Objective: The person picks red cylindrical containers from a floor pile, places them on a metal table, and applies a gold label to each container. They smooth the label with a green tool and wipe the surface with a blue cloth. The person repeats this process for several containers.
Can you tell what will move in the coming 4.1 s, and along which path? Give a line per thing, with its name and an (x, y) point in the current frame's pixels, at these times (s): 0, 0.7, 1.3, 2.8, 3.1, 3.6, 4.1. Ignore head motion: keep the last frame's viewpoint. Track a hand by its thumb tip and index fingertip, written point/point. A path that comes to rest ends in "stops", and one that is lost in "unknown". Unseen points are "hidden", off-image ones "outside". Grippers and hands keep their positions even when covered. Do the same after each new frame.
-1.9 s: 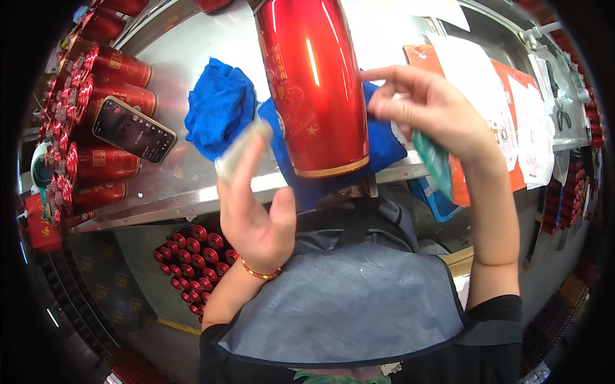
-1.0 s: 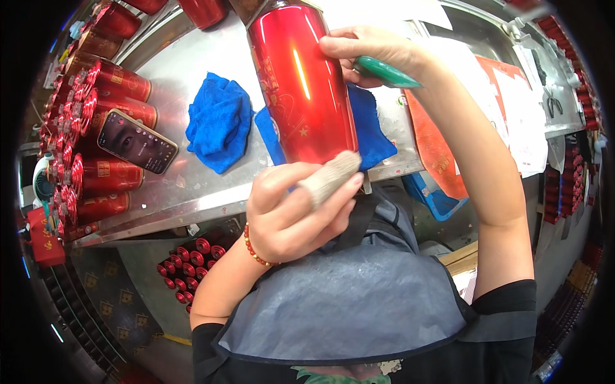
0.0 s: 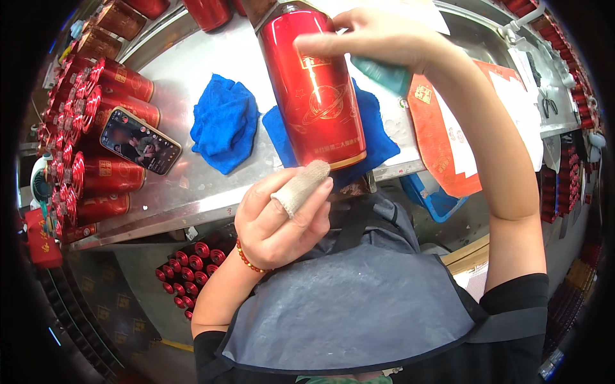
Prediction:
red bottle with gold rim and label: (314, 88) (317, 86) (316, 82) (327, 88) (314, 91) (339, 60) (290, 124)
green plastic scraper: (382, 74) (386, 64) (370, 78) (400, 66) (406, 63) (400, 48) hidden
left hand: (314, 198)/(327, 180) (320, 200)/(335, 181) (327, 195)/(345, 176) (320, 193)/(324, 173) (367, 197)/(379, 192) (335, 86)/(319, 67) (215, 142)/(214, 110)
right hand: (303, 56)/(326, 40) (313, 41)/(319, 48) (298, 51)/(315, 41) (342, 46)/(332, 54) (335, 46)/(330, 48) (292, 65)/(285, 62) (225, 177)/(216, 144)

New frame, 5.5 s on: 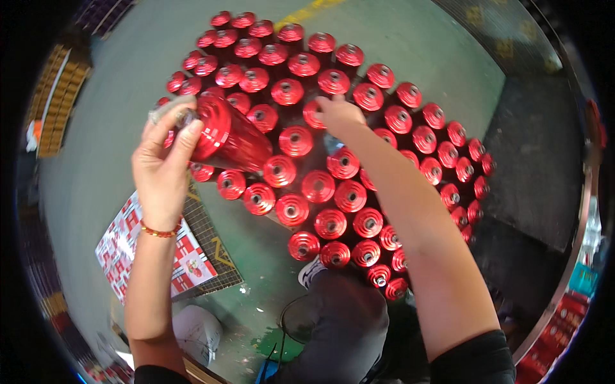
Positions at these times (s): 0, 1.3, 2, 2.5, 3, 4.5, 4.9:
red bottle with gold rim and label: (229, 134) (309, 102) (297, 104) (372, 146) (372, 146) hidden hidden
red bottle: (318, 114) (487, 321) (473, 293) (429, 306) (414, 286) hidden hidden
green plastic scraper: (333, 144) (477, 358) (467, 331) (418, 330) (398, 303) outside outside
left hand: (196, 124)/(193, 107) (302, 88)/(297, 77) (296, 103)/(288, 93) (321, 220)/(326, 209) (386, 285)/(396, 276) outside outside
right hand: (314, 116)/(320, 99) (501, 333)/(508, 331) (486, 307)/(493, 305) (434, 310)/(442, 311) (413, 287)/(420, 288) outside unknown

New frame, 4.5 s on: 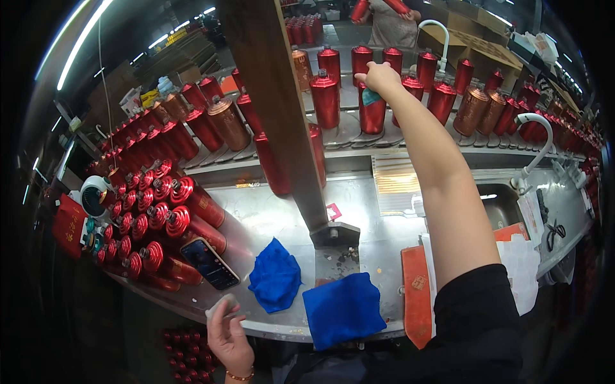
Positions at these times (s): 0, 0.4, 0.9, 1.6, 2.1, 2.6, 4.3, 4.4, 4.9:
red bottle: (372, 106) (383, 109) (353, 300) (345, 283) stops
green plastic scraper: (370, 97) (409, 123) (425, 270) (398, 287) (472, 299) (485, 242) (372, 293) stops
gold character label: hidden (451, 297) (451, 297) (451, 297) (451, 297) (459, 262) (311, 286) (314, 286) (329, 285)
left hand: (235, 319)/(223, 300) (305, 291)/(299, 262) (365, 291)/(340, 244) (337, 256)/(342, 245) (335, 284)/(314, 248) (336, 286)/(315, 249) (346, 316)/(315, 265) (348, 308)/(315, 264) (345, 305)/(318, 263)
right hand: (356, 77)/(372, 68) (378, 88)/(391, 78) (369, 245)/(369, 240) (363, 256)/(361, 235) (447, 286)/(459, 267) (461, 239)/(464, 221) (350, 261)/(342, 252) (351, 260)/(341, 251) (344, 257)/(340, 249)

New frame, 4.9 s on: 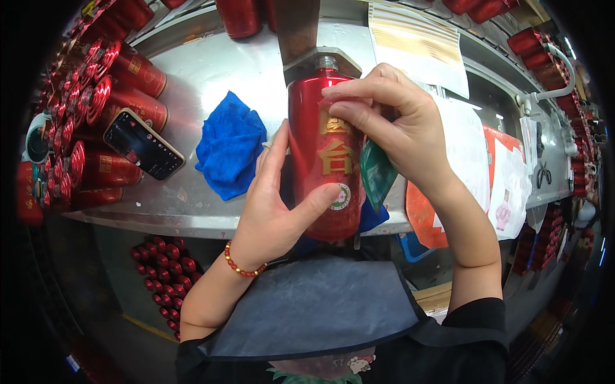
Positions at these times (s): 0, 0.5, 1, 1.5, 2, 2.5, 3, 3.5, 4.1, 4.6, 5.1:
green plastic scraper: (377, 173) (374, 171) (375, 167) (394, 207) (392, 248) (395, 240) (419, 178) (386, 194) (384, 175) (384, 175) (405, 131)
gold character label: (336, 152) (338, 151) (339, 147) stops
left hand: (336, 190)/(290, 125) (339, 190)/(293, 123) (322, 157)/(282, 111) (334, 148)/(303, 97) (299, 176)/(296, 140) (303, 181)/(296, 136) (297, 188)/(288, 136) (327, 139)/(293, 95) (328, 115)/(297, 85) (329, 116)/(297, 86) (340, 122)/(296, 86)
right hand: (337, 111)/(331, 97) (339, 106)/(328, 94) (344, 97)/(338, 66) (355, 150)/(359, 100) (351, 211)/(360, 144) (355, 201)/(355, 147) (433, 130)/(392, 137) (359, 143)/(362, 103) (348, 118)/(351, 97) (346, 120)/(348, 98) (388, 77)/(372, 79)

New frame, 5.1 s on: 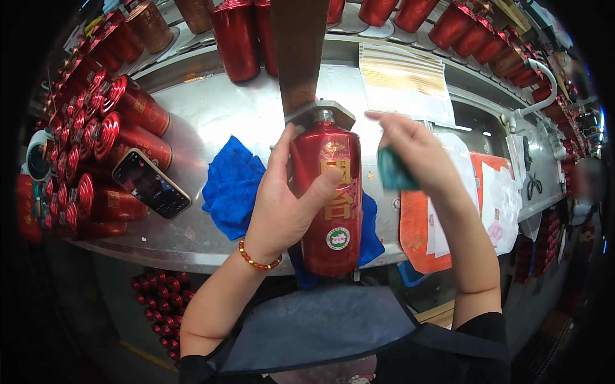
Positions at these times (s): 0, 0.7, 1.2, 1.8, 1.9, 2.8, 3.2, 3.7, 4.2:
red bottle: (328, 197) (331, 199) (329, 200) (323, 201) (324, 198) (326, 194) (331, 191) (342, 194) (341, 193)
green plastic scraper: (395, 171) (364, 126) (351, 112) (373, 160) (391, 148) (388, 200) (390, 262) (374, 273) (349, 280)
gold character label: (337, 195) (344, 195) (339, 198) (330, 198) (329, 196) (333, 184) (348, 177) (369, 188) (371, 191)
left hand: (337, 170)/(295, 133) (345, 176)/(300, 134) (337, 171)/(303, 132) (316, 155)/(296, 132) (313, 152)/(296, 129) (326, 282)/(283, 182) (342, 257)/(291, 173) (362, 251)/(304, 183) (354, 252)/(307, 191)
right hand: (379, 123)/(364, 123) (358, 139)/(353, 119) (347, 130)/(344, 109) (367, 163)/(366, 144) (380, 148)/(380, 136) (383, 200)/(383, 191) (380, 270)/(370, 253) (382, 278)/(365, 267) (363, 280)/(341, 266)

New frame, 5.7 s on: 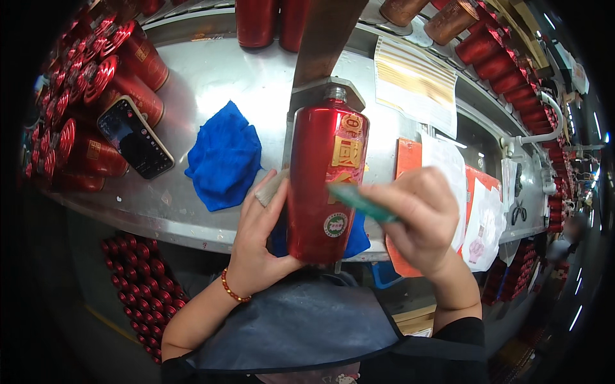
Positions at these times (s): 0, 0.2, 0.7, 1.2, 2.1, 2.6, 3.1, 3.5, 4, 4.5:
red bottle: (327, 180) (323, 183) (324, 184) (323, 185) (315, 184) (312, 183) (328, 174) (328, 177) (320, 175) (321, 173)
green plastic scraper: (361, 202) (369, 196) (373, 127) (369, 103) (355, 134) (363, 120) (311, 253) (306, 294) (353, 206) (311, 262)
gold character label: (344, 178) (340, 179) (339, 182) (338, 182) (325, 186) (321, 184) (341, 177) (344, 174) (353, 168) (352, 168)
right hand: (377, 216)/(366, 188) (374, 205)/(369, 180) (365, 143)/(365, 121) (361, 123)/(356, 103) (353, 146)/(346, 124) (361, 136)/(357, 108) (336, 254)/(320, 247) (330, 288)/(309, 282) (364, 223)/(347, 198) (332, 271)/(308, 245)

